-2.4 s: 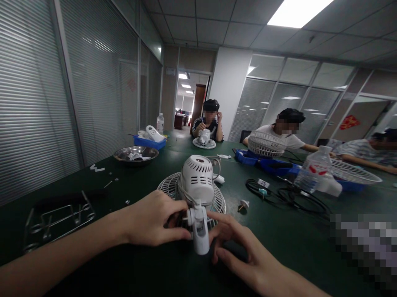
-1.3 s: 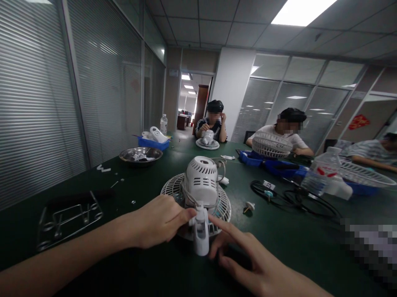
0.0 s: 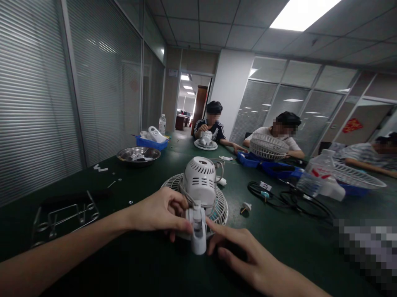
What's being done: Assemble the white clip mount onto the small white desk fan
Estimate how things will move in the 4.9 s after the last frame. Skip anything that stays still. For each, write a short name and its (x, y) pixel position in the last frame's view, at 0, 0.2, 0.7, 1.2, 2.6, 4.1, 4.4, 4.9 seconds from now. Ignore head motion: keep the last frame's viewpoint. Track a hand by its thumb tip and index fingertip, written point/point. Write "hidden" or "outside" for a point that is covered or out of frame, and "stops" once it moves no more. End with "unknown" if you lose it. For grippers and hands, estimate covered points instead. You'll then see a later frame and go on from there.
left hand: (196, 231)/(189, 222) (196, 236)/(191, 220) (193, 201)/(183, 254) (192, 199)/(186, 254) (192, 202)/(181, 237) (174, 184)/(167, 190) (173, 176)/(166, 183) (179, 193)/(173, 191)
right hand: (223, 252)/(204, 219) (223, 252)/(205, 219) (225, 257)/(205, 218) (224, 263)/(206, 217) (220, 265)/(202, 216) (216, 279)/(192, 268) (219, 279)/(195, 268) (229, 248)/(208, 236)

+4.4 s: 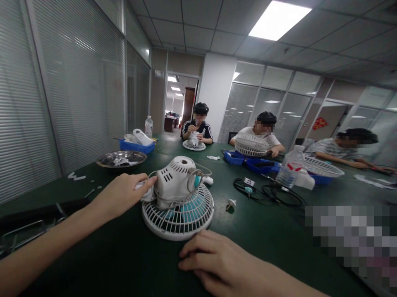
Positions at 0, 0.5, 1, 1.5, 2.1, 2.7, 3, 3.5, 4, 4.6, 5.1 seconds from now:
small white desk fan: (178, 196) (186, 195) (189, 196) (187, 196) (192, 196) (193, 197) (192, 196) (194, 193) (195, 195) (192, 197) (191, 197)
left hand: (156, 179)/(150, 187) (163, 196)/(157, 194) (161, 192)/(160, 189) (159, 193)/(159, 193) (181, 221)/(179, 233) (182, 235)/(183, 228) (178, 236)/(176, 234) (175, 223)/(176, 212) (175, 199)/(167, 242) (179, 212)/(175, 216) (176, 204)/(178, 233)
right hand: (202, 277)/(178, 271) (212, 245)/(192, 236) (211, 251)/(191, 244) (208, 254)/(191, 249) (209, 239)/(198, 214) (210, 243)/(198, 219) (209, 245)/(195, 216) (208, 257)/(191, 215) (207, 260)/(192, 214) (208, 257)/(192, 217) (211, 245)/(191, 220)

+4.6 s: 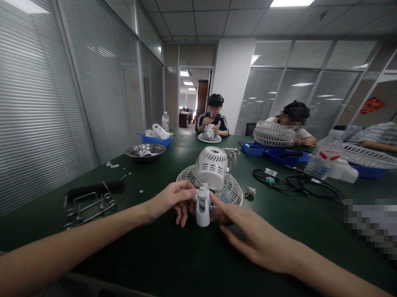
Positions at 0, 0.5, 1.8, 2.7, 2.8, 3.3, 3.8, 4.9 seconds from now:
left hand: (198, 190)/(195, 195) (195, 184)/(198, 209) (202, 207)/(206, 198) (204, 208)/(207, 198) (204, 206)/(206, 197) (199, 195)/(202, 193) (196, 197)/(190, 187) (188, 182)/(179, 170)
right hand: (227, 230)/(210, 194) (230, 222)/(210, 198) (220, 228)/(212, 198) (212, 234)/(211, 215) (212, 233)/(210, 210) (221, 226)/(215, 209) (222, 250)/(204, 247) (225, 249)/(210, 241)

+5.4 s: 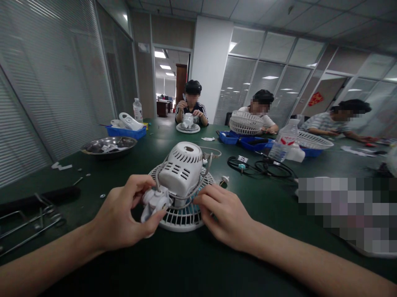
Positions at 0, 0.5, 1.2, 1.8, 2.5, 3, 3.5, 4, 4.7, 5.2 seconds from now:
white plastic elbow connector: hidden hidden hidden (247, 181) (247, 181) (247, 181) (247, 181) (247, 181) (236, 160) (230, 176)
white knob with metal bolt: (225, 181) (225, 181) (225, 181) (225, 181) (230, 176) (234, 173) (242, 180) (224, 197) stops
left hand: (157, 206)/(154, 186) (161, 211)/(174, 202) (170, 215)/(171, 197) stops
right hand: (203, 209)/(196, 208) (212, 187)/(208, 189) (202, 166)/(200, 161) (246, 168)/(241, 169) (228, 182)/(219, 185) (233, 179)/(229, 175) (241, 187)/(245, 184) (242, 177)/(244, 174) (244, 165)/(240, 155) (234, 174)/(230, 171)

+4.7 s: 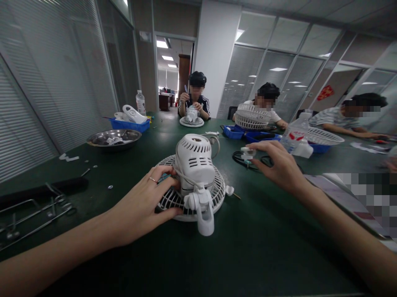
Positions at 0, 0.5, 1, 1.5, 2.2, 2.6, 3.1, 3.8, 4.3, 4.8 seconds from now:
small white desk fan: (193, 176) (193, 176) (193, 176) (193, 176) (193, 167) (191, 162) stops
white plastic elbow connector: (247, 153) (238, 170) (239, 167) (238, 169) (239, 166) (223, 193) (204, 239) (208, 238) (206, 238) (201, 239)
white knob with metal bolt: (231, 191) (231, 191) (231, 191) (231, 191) (231, 191) hidden hidden (228, 187) (222, 231) (215, 227)
left hand: (180, 209)/(179, 192) (179, 208)/(179, 190) (179, 209)/(179, 191) (180, 210)/(178, 190) (188, 205)/(177, 174) (174, 201)/(187, 189) (208, 247)/(206, 225) (205, 254)/(208, 229) (205, 260)/(203, 230) (203, 251)/(202, 227)
right hand: (254, 159)/(249, 149) (241, 168)/(236, 165) (236, 168)/(230, 164) (242, 163)/(245, 169) (240, 157)/(239, 166) (230, 170)/(217, 171) (210, 220)/(207, 217) (226, 194)/(228, 190) (220, 254)/(208, 234) (216, 239)/(205, 226)

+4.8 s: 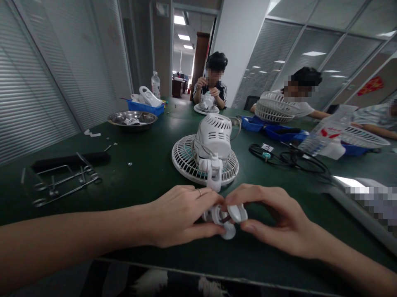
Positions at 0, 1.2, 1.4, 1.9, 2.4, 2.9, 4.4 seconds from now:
white plastic elbow connector: (223, 223) (216, 220) (217, 221) (217, 222) (217, 221) (216, 214) hidden
white knob with metal bolt: (236, 214) (221, 203) (221, 206) (218, 204) (216, 202) (248, 181) hidden
left hand: (224, 234)/(221, 212) (221, 238)/(213, 209) (220, 235)/(211, 211) (218, 224)/(208, 210) (215, 218)/(208, 205) (216, 221)/(208, 208) (206, 236)/(205, 226)
right hand: (241, 226)/(231, 212) (226, 213)/(217, 206) (226, 217)/(218, 212) (223, 214)/(216, 211) (222, 211)/(214, 207) (246, 191)/(239, 176) (213, 197)/(200, 191)

